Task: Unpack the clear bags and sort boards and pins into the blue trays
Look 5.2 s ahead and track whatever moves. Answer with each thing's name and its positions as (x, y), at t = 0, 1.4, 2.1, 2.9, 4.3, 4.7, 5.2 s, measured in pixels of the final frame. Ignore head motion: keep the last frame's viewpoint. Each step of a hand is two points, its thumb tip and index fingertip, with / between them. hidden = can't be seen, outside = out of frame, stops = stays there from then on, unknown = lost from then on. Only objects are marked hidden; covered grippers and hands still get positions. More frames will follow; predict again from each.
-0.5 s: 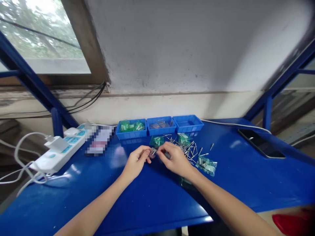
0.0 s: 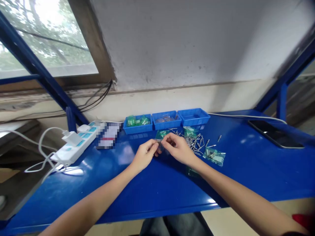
left hand: (159, 145)/(160, 149) (157, 147)/(157, 151) (161, 151)/(159, 153) (160, 151)/(157, 156) (160, 150)/(160, 153) (158, 146)/(158, 151) (153, 141)/(156, 152)
right hand: (163, 143)/(163, 145) (163, 142)/(169, 146) (161, 147)/(163, 151) (161, 149)/(162, 151) (164, 148)/(164, 150) (163, 146)/(161, 147) (165, 141)/(166, 144)

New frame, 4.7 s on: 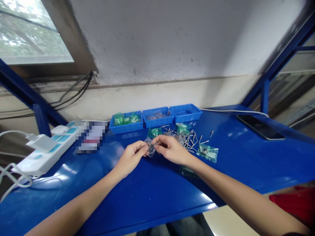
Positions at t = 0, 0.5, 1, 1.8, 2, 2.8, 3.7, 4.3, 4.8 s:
small clear bag of parts: (150, 148) (154, 142) (147, 145) (253, 88) (190, 96) hidden hidden hidden hidden
small clear bag of parts: hidden hidden hidden hidden hidden (159, 151) (142, 150) (147, 137) (146, 145)
left hand: (149, 147)/(149, 153) (143, 141)/(147, 153) (145, 148)/(144, 148) (158, 164)/(158, 151) (161, 170)/(163, 153) (151, 164)/(151, 161) (139, 143)/(146, 152) (143, 148)/(148, 147) (143, 148)/(143, 148)
right hand: (154, 147)/(152, 148) (156, 141)/(157, 144) (153, 150)/(148, 147) (249, 92)/(245, 98) (190, 106)/(189, 108) (157, 160)/(155, 149) (150, 153)/(142, 150) (154, 142)/(151, 144) (153, 146)/(152, 143)

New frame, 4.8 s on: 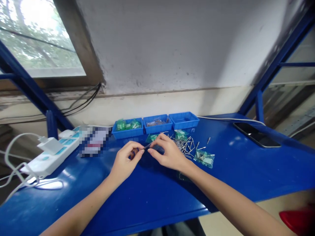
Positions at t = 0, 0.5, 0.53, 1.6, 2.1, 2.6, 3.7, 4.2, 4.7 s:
small clear bag of parts: (146, 149) (190, 112) (203, 110) hidden hidden hidden hidden hidden hidden
small clear bag of parts: hidden (155, 148) (155, 148) (153, 151) (155, 140) (141, 141) (144, 148) (206, 104) hidden
left hand: (143, 152)/(143, 151) (146, 153)/(146, 149) (146, 154)/(147, 150) (151, 169)/(152, 154) (145, 154)/(149, 155) (139, 149)/(140, 149) (138, 152)/(142, 151) (145, 158)/(149, 156) (147, 161)/(151, 160)
right hand: (152, 150)/(152, 147) (195, 115)/(196, 119) (206, 110)/(207, 115) (154, 155)/(147, 145) (157, 142)/(153, 138) (150, 149)/(144, 149) (147, 141)/(148, 153) (205, 112)/(208, 112) (163, 136)/(164, 132)

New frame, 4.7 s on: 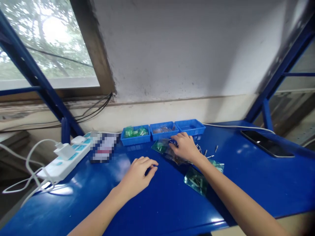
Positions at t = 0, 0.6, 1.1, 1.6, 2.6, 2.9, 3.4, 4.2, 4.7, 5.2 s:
small clear bag of parts: (172, 145) (163, 147) (164, 116) (164, 126) stops
small clear bag of parts: hidden hidden hidden (168, 147) (147, 149) (146, 155) (148, 149) (150, 153) (148, 157) (151, 152)
left hand: (154, 167)/(158, 166) (157, 168)/(160, 169) (156, 170)/(159, 171) (155, 169)/(159, 169) (147, 156)/(150, 159) (144, 151)/(144, 154) (148, 155)/(150, 156) (146, 157)/(150, 155) (146, 154)/(146, 157) (147, 160)/(152, 159)
right hand: (169, 142)/(170, 138) (161, 149)/(162, 146) (169, 125)/(169, 115) (169, 147)/(165, 144) (152, 151)/(147, 156) (153, 157)/(143, 153) (153, 152)/(150, 155) (153, 148)/(151, 157) (153, 155)/(146, 154) (153, 150)/(155, 159)

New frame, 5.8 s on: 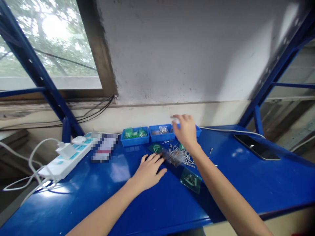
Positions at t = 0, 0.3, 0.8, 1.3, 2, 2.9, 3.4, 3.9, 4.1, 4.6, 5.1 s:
small clear bag of parts: (176, 121) (163, 131) (163, 131) (163, 131) (163, 131) (163, 131) hidden hidden hidden hidden hidden
small clear bag of parts: hidden (159, 157) (161, 155) (152, 153) (157, 149) (184, 125) (164, 131) stops
small clear bag of parts: hidden hidden hidden hidden hidden (165, 160) (166, 162) (157, 151) (155, 148) (153, 150) (151, 153)
left hand: (166, 170)/(167, 159) (160, 171)/(160, 165) (160, 172)/(162, 163) (150, 151)/(152, 154) (150, 151)/(153, 154) (163, 165)/(164, 157) (160, 164)/(161, 167) (153, 155)/(156, 153) (152, 150)/(155, 154) (150, 154)/(153, 155) (148, 149)/(149, 152)
right hand: (177, 124)/(176, 119) (160, 153)/(159, 150) (164, 154)/(160, 150) (157, 154)/(153, 154) (160, 148)/(158, 148) (186, 125)/(185, 128) (163, 143)/(162, 145) (157, 147)/(159, 151) (159, 146)/(159, 148) (155, 148)/(154, 154) (157, 154)/(149, 152)

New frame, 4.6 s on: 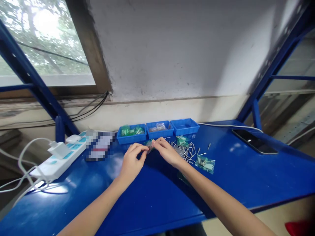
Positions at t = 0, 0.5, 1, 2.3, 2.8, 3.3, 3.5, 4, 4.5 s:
small clear bag of parts: (150, 146) (147, 149) (162, 130) (161, 126) stops
green bag of parts: (149, 144) (149, 144) (149, 144) (161, 147) (159, 148) (157, 139) (149, 147) (146, 149) (148, 149)
left hand: (146, 150)/(149, 150) (145, 145)/(145, 148) (152, 155)/(153, 147) unknown
right hand: (152, 143)/(151, 150) (153, 150)/(146, 148) (165, 129)/(167, 134) (167, 147)/(159, 138) (165, 148)/(158, 140) (163, 141)/(158, 135) (159, 148)/(149, 148) (154, 149)/(147, 147) (154, 146)/(151, 147)

